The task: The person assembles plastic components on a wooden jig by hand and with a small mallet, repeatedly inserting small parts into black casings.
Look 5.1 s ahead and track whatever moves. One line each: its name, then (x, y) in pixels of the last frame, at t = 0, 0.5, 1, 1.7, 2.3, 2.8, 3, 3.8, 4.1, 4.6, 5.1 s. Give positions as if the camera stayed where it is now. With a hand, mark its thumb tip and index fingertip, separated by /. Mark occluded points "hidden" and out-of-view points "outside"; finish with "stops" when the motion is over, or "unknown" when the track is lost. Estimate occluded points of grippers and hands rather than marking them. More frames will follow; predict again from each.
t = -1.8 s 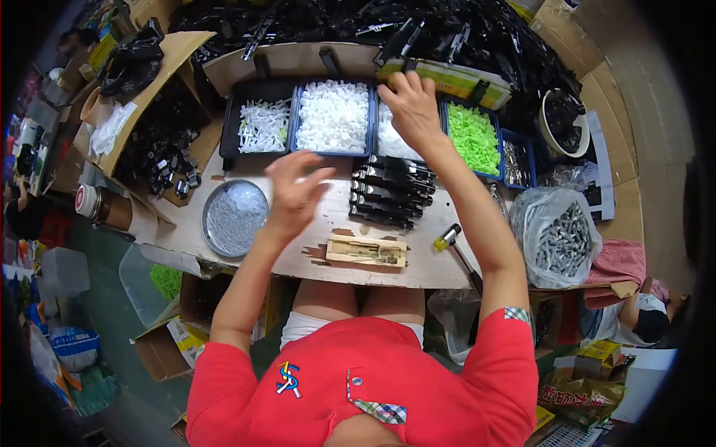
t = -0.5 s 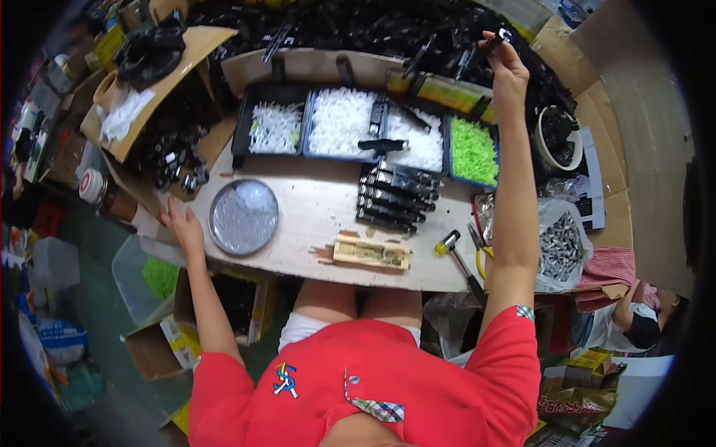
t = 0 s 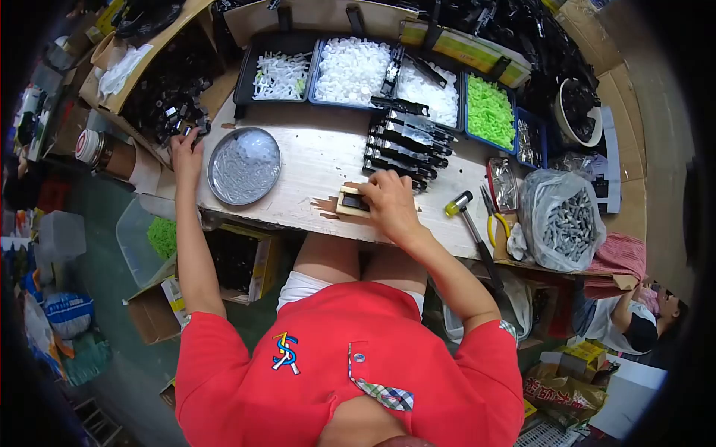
black plastic casing body: (367, 203) (374, 204) (369, 208) (379, 207) stops
small black and silver clip: hidden (196, 158) (297, 178) (355, 201) stops
left hand: (198, 144)/(195, 129) (201, 162)/(195, 151) (297, 183)/(298, 176) (354, 193)/(354, 193) (352, 119)/(345, 110) (348, 85)/(347, 78) (348, 85)/(347, 78) (373, 130)/(379, 120) (381, 200)/(386, 184) (378, 202)/(382, 182) (368, 201)/(373, 188)
right hand: (366, 199)/(363, 192) (363, 216)/(352, 193) (380, 202)/(378, 196) (384, 196)/(383, 194) (488, 175)/(488, 166) (507, 181)/(505, 181) (508, 180)/(507, 180) (473, 176)/(470, 172) (401, 187)/(398, 186) (386, 191)/(385, 190) (377, 198)/(379, 195)

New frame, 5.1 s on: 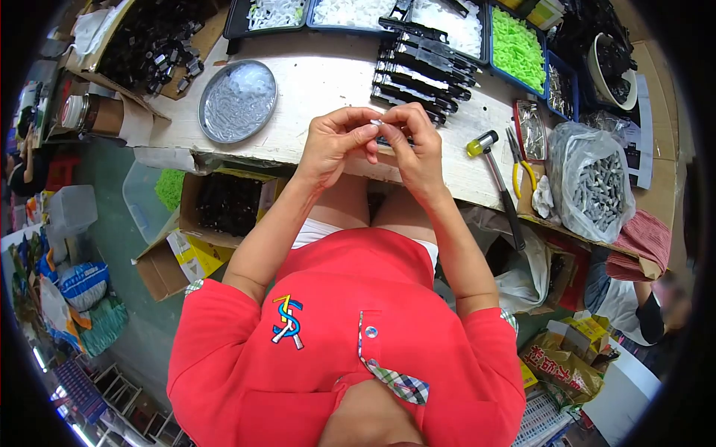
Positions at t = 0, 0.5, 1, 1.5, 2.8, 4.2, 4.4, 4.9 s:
black plastic casing body: (387, 140) (378, 136) (380, 138) (416, 143) (416, 143) (377, 133) (392, 141) (401, 143)
small white plastic piece: hidden hidden hidden hidden (416, 133) (375, 131) hidden hidden
left hand: (374, 129)/(380, 115) (363, 119)/(364, 108) (369, 131)/(368, 121) (429, 9)/(432, 7) (411, 135)/(419, 126) (378, 143)/(381, 129) (377, 143)/(378, 131) (504, 54)/(503, 52)
right hand: (385, 126)/(387, 122) (386, 134)/(387, 133) (391, 131)/(386, 123) (534, 128)/(539, 127) (437, 121)/(436, 113) (398, 148)/(389, 137) (423, 136)/(418, 128) (533, 126)/(534, 124)

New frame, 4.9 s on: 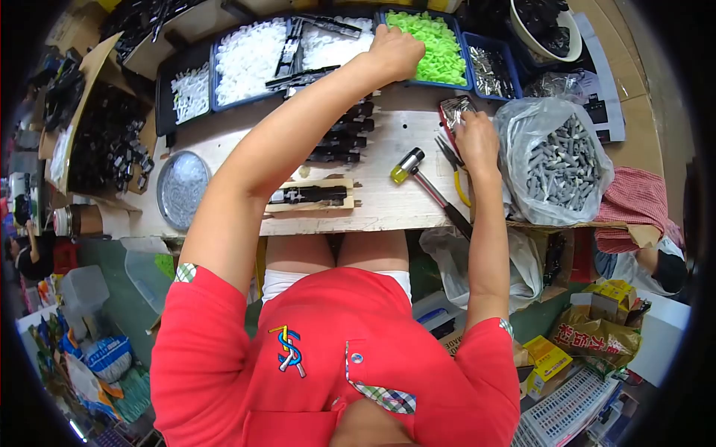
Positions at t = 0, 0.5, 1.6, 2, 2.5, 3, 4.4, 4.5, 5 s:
small green plastic piece: hidden hidden (285, 197) (273, 218) (271, 217) (271, 205) (296, 199) (294, 199) (285, 199)
left hand: (404, 61)/(403, 59) (410, 47)/(415, 44) (286, 190)/(290, 182) (276, 211)/(276, 205) (277, 213)/(277, 205) (277, 203)/(277, 197) (301, 200)/(299, 191) (302, 200)/(302, 193) (269, 177)/(266, 169)
right hand: (463, 124)/(465, 121) (471, 125)/(468, 122) (395, 136)/(392, 138) (288, 190)/(295, 194) (277, 196)/(284, 204) (291, 204)/(292, 199) (365, 174)/(367, 170) (385, 171)/(385, 169) outside

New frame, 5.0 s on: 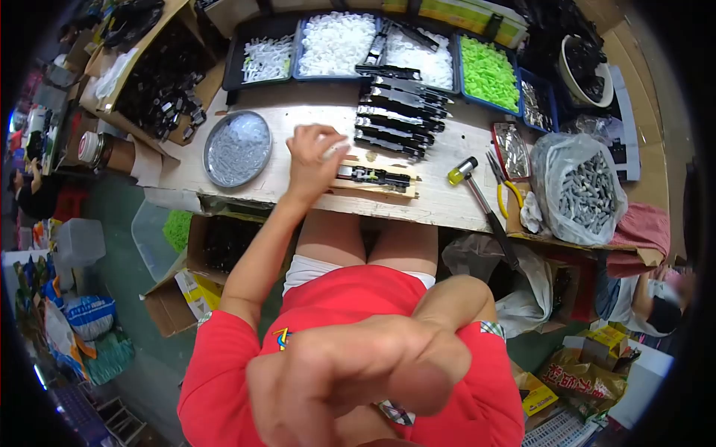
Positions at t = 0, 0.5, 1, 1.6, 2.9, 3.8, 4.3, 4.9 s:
slim white plastic pin: hidden hidden hidden hidden hidden (315, 151) (298, 225) (220, 148)
left hand: (346, 150)/(345, 141) (278, 62)/(272, 54) (269, 62)/(276, 56) (267, 60)/(270, 57) (269, 71)/(262, 64) (303, 155)/(304, 142) (292, 225)/(302, 216) (223, 149)/(223, 144)
right hand: (454, 358)/(287, 433) (561, 229)/(335, 387) (523, 220)/(338, 347) (540, 233)/(367, 374) (579, 183)/(586, 182) (578, 178)/(583, 177) (571, 179)/(576, 177) (606, 165)/(612, 168)

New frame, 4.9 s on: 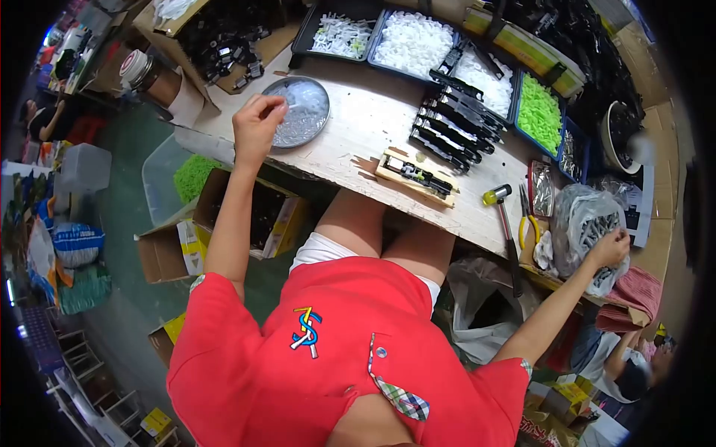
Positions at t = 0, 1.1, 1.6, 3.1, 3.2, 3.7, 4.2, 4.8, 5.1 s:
black plastic casing body: (420, 177) (420, 177) (420, 177) (424, 181) (424, 182) (428, 180) stops
black plastic casing cover: (456, 85) (456, 85) (456, 85) (456, 85) (456, 85) (456, 85) (495, 61) (455, 163) (432, 176)
slim white plastic pin: (281, 105) (379, 140) (403, 163) hidden hidden hidden hidden hidden hidden
grey plastic tube piece: hidden (409, 162) (417, 171) (439, 182) (438, 183) (440, 182) (440, 182) hidden hidden
left hand: (284, 107)/(285, 102) (370, 141)/(376, 131) (395, 164)/(405, 157) (417, 180)/(418, 176) (417, 181)/(418, 178) (418, 180)/(416, 178) (422, 179)/(421, 172) (422, 173)/(437, 151) (392, 171)/(417, 159)
right hand: (620, 226)/(623, 230) (415, 172)/(419, 160) (428, 179)/(426, 166) (449, 188)/(453, 189) (449, 187)/(455, 190) (480, 122)/(481, 122) (509, 70)/(507, 61) (440, 171)/(441, 151) (493, 182)/(492, 172)

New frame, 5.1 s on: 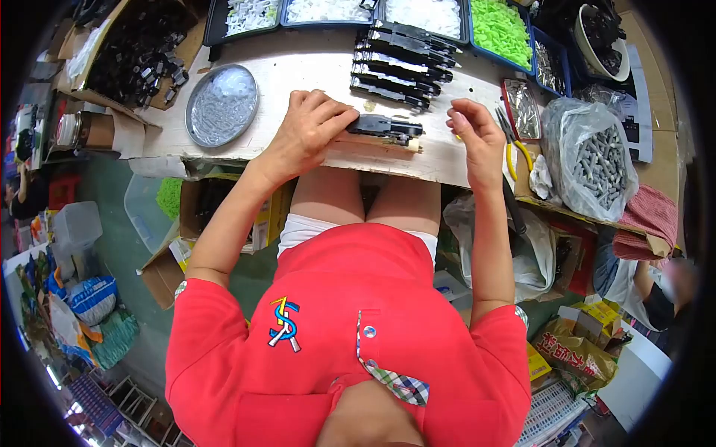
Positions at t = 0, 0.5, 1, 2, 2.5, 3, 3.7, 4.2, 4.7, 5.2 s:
black plastic casing body: (380, 133) (378, 132) (377, 133) (375, 130) (370, 128) (363, 123) (405, 93) (427, 39) (413, 41) (413, 41)
black plastic casing cover: (383, 124) (378, 126) (377, 126) (375, 125) (370, 123) (362, 119) (406, 88) (428, 35) (412, 38) (412, 38)
small yellow-tipped mallet: (506, 192) (506, 192) (454, 152) (428, 145) (401, 116) (378, 121) (485, 155) (481, 144) stops
left hand: (334, 133)/(356, 111) (335, 132)/(354, 115) (327, 129)/(374, 126) (339, 129)/(370, 106) (337, 134)/(348, 86) (366, 168)/(377, 146) (378, 93)/(392, 81) (403, 33)/(414, 14) (178, 97)/(176, 89) (178, 92)/(169, 84)
right hand: (456, 113)/(453, 102) (458, 135)/(457, 127) (454, 147)/(454, 133) (420, 141)/(429, 138) (392, 118)/(392, 108) (363, 119)/(368, 113) (485, 148)/(484, 133) (477, 51)/(470, 38) outside outside

